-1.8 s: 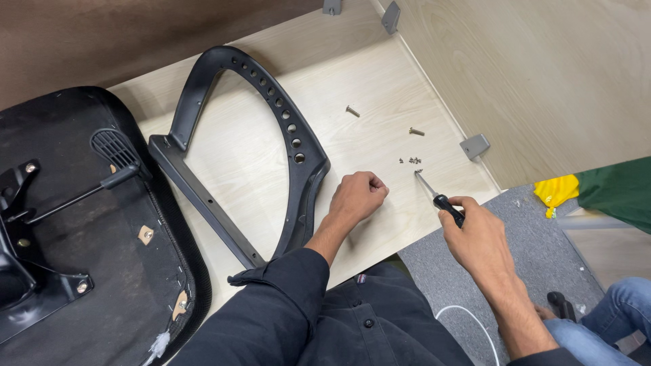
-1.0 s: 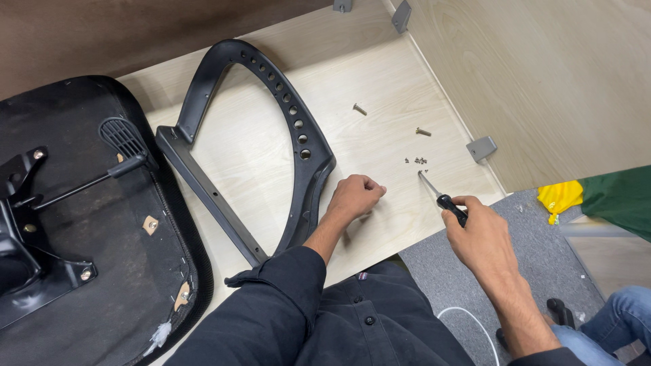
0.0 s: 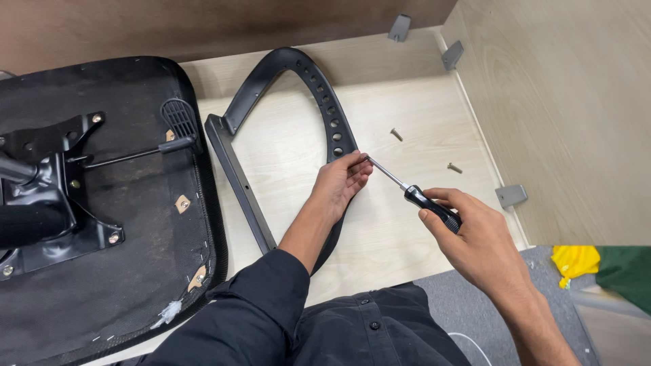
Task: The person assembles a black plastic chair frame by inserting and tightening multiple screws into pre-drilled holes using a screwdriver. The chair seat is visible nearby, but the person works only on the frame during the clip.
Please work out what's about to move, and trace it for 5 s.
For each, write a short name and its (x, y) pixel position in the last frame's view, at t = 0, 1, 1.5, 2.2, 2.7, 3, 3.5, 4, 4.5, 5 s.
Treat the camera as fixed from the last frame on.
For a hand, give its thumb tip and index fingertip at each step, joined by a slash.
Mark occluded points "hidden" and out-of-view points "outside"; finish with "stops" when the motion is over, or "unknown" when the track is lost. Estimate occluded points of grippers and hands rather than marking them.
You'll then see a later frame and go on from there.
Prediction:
black-handled screwdriver: (412, 192) (376, 186) (371, 187) (377, 189) (371, 186) (364, 186) (365, 184) (357, 185) (344, 185) (333, 185)
black plastic chair armrest frame: (333, 116) (333, 116) (333, 116) (333, 116) (333, 116) (335, 126) (340, 135) (339, 136) stops
small metal screw: (366, 157) (336, 153) (334, 153) (333, 170) (335, 170) (327, 172) (327, 174) (328, 178) (324, 180) (322, 180)
left hand: (358, 151)/(368, 157) (332, 148)/(336, 150) (331, 150)/(337, 152) (313, 173)/(320, 176) (316, 185)/(329, 179) (330, 184)/(329, 175) (335, 190)/(330, 183) (331, 186)/(329, 183) (328, 186)/(329, 182) (325, 186)/(330, 180)
right hand: (422, 211)/(428, 190) (386, 206)/(391, 188) (380, 204)/(382, 196) (392, 205)/(403, 189) (385, 198)/(392, 183) (379, 197)/(385, 181) (379, 194)/(386, 179) (369, 194)/(377, 179) (353, 195)/(361, 180) (342, 200)/(343, 181)

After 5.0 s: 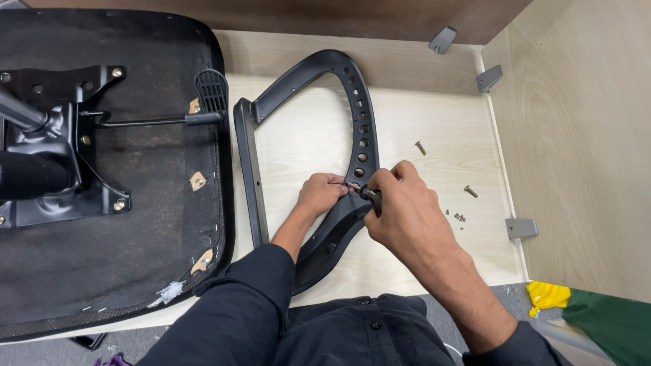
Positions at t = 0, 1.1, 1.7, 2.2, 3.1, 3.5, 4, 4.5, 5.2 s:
black-handled screwdriver: (367, 193) (361, 181) (363, 183) (354, 180) (368, 185) (374, 185) (378, 186) (377, 185) (362, 182)
black plastic chair armrest frame: (363, 140) (375, 127) (379, 128) (377, 128) (381, 127) (384, 127) (383, 129) stops
right hand: (375, 210)/(378, 190) (365, 195)/(374, 185) (374, 194)/(381, 195) (373, 200)/(376, 194) (375, 195)/(385, 190) (381, 196)/(390, 188) (387, 199)/(390, 188) (387, 200)/(389, 189) (374, 183)/(371, 181)

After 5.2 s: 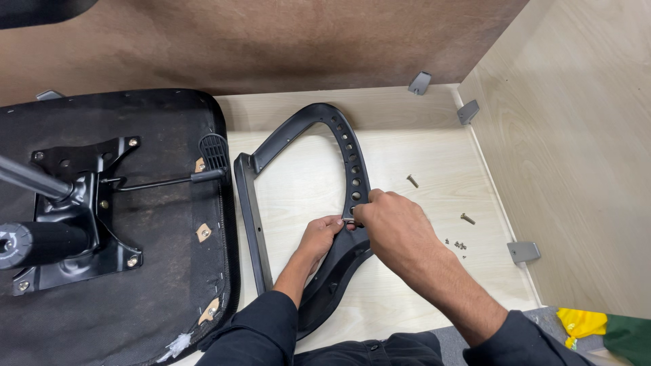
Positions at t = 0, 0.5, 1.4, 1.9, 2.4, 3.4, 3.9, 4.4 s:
black-handled screwdriver: (355, 221) (362, 225) (364, 227) (369, 232) (369, 246) (363, 218) (355, 215) (349, 217)
black plastic chair armrest frame: (356, 181) (355, 179) (354, 180) (355, 179) (357, 195) (355, 183) (353, 177) (352, 178)
right hand: (366, 221)/(363, 219) (371, 238)/(373, 228) (375, 238)/(374, 225) (379, 252)/(382, 237) (380, 269)/(383, 252) (378, 230)/(370, 207) (363, 211)/(375, 218) (370, 231)/(365, 223)

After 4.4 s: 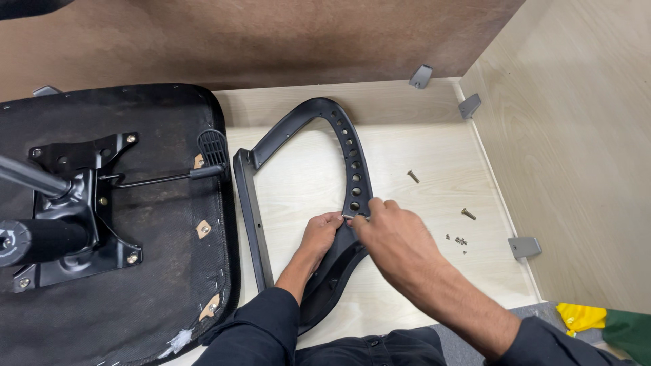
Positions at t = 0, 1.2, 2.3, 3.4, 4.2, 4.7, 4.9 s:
black-handled screwdriver: (352, 218) (347, 224) (390, 229) (380, 230) (353, 220) (354, 222) (361, 223)
left hand: (341, 216)/(354, 220) (345, 222)/(353, 221) stops
right hand: (374, 233)/(369, 224) (357, 248)/(368, 236) (403, 244)/(410, 230) (393, 244)/(393, 230) (358, 230)/(378, 220) (372, 224)/(377, 223) (373, 227)/(380, 230)

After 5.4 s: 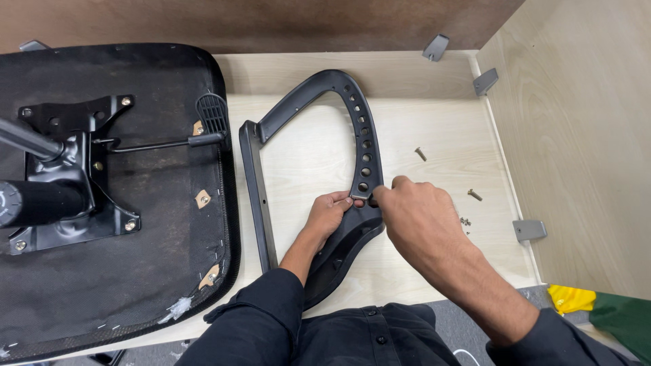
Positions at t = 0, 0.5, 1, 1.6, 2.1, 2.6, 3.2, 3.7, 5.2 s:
black-handled screwdriver: (372, 200) (375, 203) (362, 189) (359, 195) (365, 193) stops
right hand: (393, 208)/(394, 206) (382, 209)/(391, 219) (369, 183)/(377, 182) (367, 189)/(363, 184) (374, 209)/(373, 176) (373, 198)/(393, 197) (368, 190)/(387, 192) (377, 193)/(382, 184) (377, 204)/(387, 191)

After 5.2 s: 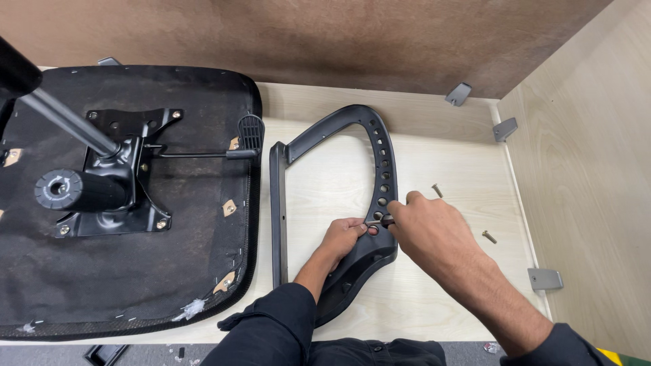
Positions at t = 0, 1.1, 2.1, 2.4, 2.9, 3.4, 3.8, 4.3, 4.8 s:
right hand: (393, 232)/(404, 221) (395, 225)/(405, 235) (408, 244)/(406, 227) (393, 233)/(405, 238) (398, 250)/(397, 230) (394, 234)/(398, 237) (397, 238)/(395, 218) (387, 235)/(395, 237) (401, 234)/(402, 224)

